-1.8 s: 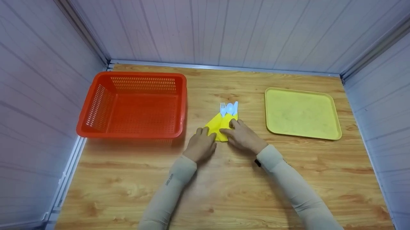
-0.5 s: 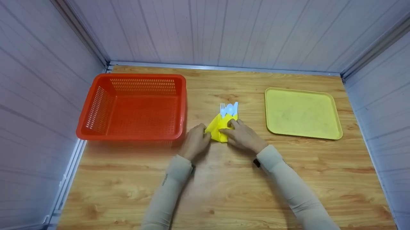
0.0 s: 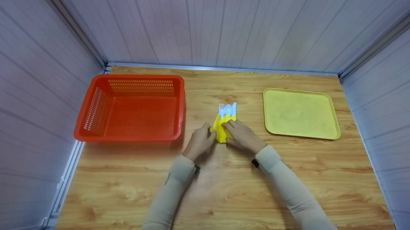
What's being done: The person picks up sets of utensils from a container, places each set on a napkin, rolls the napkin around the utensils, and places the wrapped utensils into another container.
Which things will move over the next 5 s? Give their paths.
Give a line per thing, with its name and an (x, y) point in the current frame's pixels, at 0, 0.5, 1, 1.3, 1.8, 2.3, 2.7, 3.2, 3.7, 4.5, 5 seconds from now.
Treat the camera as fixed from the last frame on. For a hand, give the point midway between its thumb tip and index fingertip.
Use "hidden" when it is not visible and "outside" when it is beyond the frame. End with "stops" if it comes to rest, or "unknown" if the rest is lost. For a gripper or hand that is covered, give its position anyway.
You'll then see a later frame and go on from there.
left hand: (212, 130) (219, 130) (226, 132) (228, 132) (230, 135) (229, 136) (230, 137) (230, 135) (224, 131) (226, 130) (228, 129)
right hand: (222, 131) (223, 130) (225, 129) (230, 125) (236, 124) (234, 127) (236, 130) stops

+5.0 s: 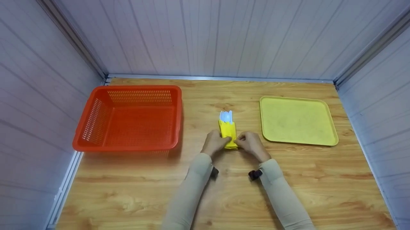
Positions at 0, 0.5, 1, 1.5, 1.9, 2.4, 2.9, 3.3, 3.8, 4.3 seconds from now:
left hand: (225, 137) (227, 135) (227, 129) (229, 133) (228, 134) (231, 138) (232, 138) (232, 137) stops

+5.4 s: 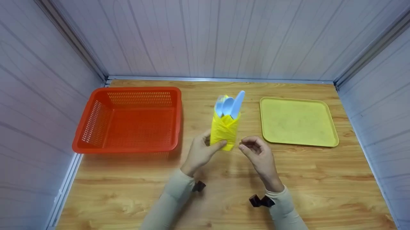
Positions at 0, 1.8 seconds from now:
yellow napkin with plastic cutlery: (225, 125) (166, 126)
left hand: (223, 134) (161, 131)

